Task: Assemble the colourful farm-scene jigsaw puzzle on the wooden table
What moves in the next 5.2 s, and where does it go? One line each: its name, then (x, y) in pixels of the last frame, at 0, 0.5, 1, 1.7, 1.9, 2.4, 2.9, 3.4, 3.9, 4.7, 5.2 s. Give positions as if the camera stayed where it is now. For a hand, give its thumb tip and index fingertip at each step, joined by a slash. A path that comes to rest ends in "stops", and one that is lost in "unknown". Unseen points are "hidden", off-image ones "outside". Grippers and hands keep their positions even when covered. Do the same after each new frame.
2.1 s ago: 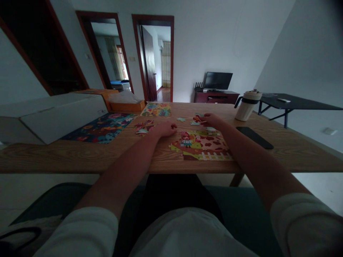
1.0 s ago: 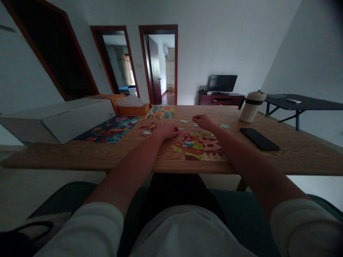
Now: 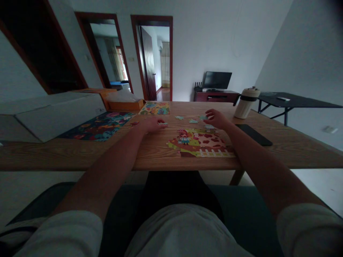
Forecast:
light blue-green puzzle piece: (204, 118) (196, 122) (207, 122) (200, 126) (199, 126) (199, 126) (203, 126) hidden hidden hidden hidden
pale blue and green puzzle piece: (193, 121) (193, 121) (193, 121) (193, 121) (193, 121) (193, 121) (193, 121) (193, 121) (193, 121) (186, 115) (177, 118)
left hand: (167, 126)/(164, 125) (167, 128)/(168, 127) (168, 129)/(168, 128) (168, 129)/(168, 128) (168, 129)/(168, 128) (168, 129)/(168, 128) (167, 129)/(168, 128) (168, 129)/(168, 128) (167, 129)/(168, 128) (171, 126)/(172, 124) (173, 121)/(177, 115)
right hand: (204, 121)/(205, 115) (199, 125)/(193, 115) (207, 120)/(203, 118) (204, 126)/(199, 125) (203, 126)/(199, 124) (201, 127)/(200, 125) (208, 122)/(205, 121) (193, 127)/(196, 121) (195, 123)/(196, 117) (184, 120)/(183, 114) (182, 117)/(181, 117)

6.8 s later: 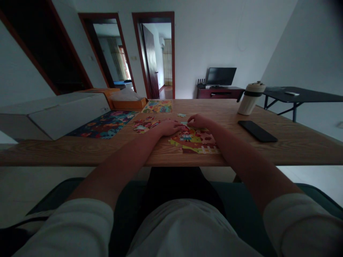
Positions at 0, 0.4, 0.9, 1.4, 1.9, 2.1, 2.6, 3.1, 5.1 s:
pale blue puzzle piece: (182, 115) (182, 115) (182, 115) (182, 115) (182, 115) (181, 115) (184, 119) hidden (191, 124)
left hand: (183, 128)/(183, 126) (184, 128)/(184, 126) (184, 129)/(184, 127) (165, 120)/(165, 117) (168, 123)/(166, 122) (169, 124)/(168, 122) (169, 123)/(169, 123) (169, 124)/(168, 123) (168, 127)/(169, 125)
right hand: (188, 124)/(188, 124) (186, 126)/(187, 122) (188, 126)/(186, 124) (192, 125)/(191, 120) (185, 119)/(185, 116) (181, 118)/(181, 115) (186, 120)/(189, 119) unknown

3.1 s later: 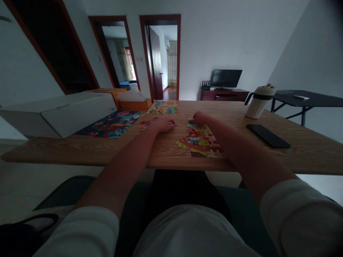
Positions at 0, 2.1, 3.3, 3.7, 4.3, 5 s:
red and pale blue puzzle piece: hidden hidden hidden hidden (171, 122) (184, 124)
left hand: (174, 125)/(174, 124) (174, 128)/(175, 126) (173, 129)/(175, 126) (174, 129)/(175, 126) (173, 127)/(172, 122) (185, 126)/(186, 126)

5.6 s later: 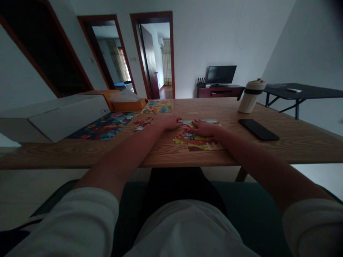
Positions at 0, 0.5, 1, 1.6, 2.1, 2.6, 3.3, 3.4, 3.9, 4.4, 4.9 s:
red and white striped puzzle piece: hidden hidden hidden (157, 124) (170, 125) (173, 128) (168, 128) stops

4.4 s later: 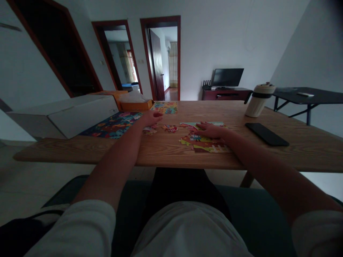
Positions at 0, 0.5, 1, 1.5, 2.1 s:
red patterned puzzle piece: hidden (156, 120) (153, 121) (164, 118) (169, 125)
left hand: (162, 120)/(162, 117) (158, 125)/(158, 122) (154, 129)/(156, 121) (165, 126)/(167, 115) (169, 131)/(172, 127)

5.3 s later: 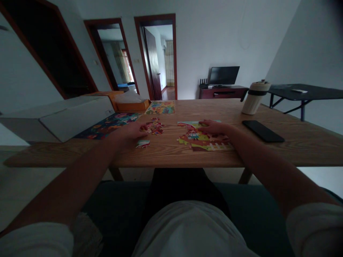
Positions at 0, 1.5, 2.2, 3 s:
yellow-green and red puzzle piece: (147, 131) (174, 137) (174, 138) (174, 140)
left hand: (148, 134)/(148, 133) (179, 143)/(176, 137) (180, 141)/(176, 139) (158, 127)/(157, 125)

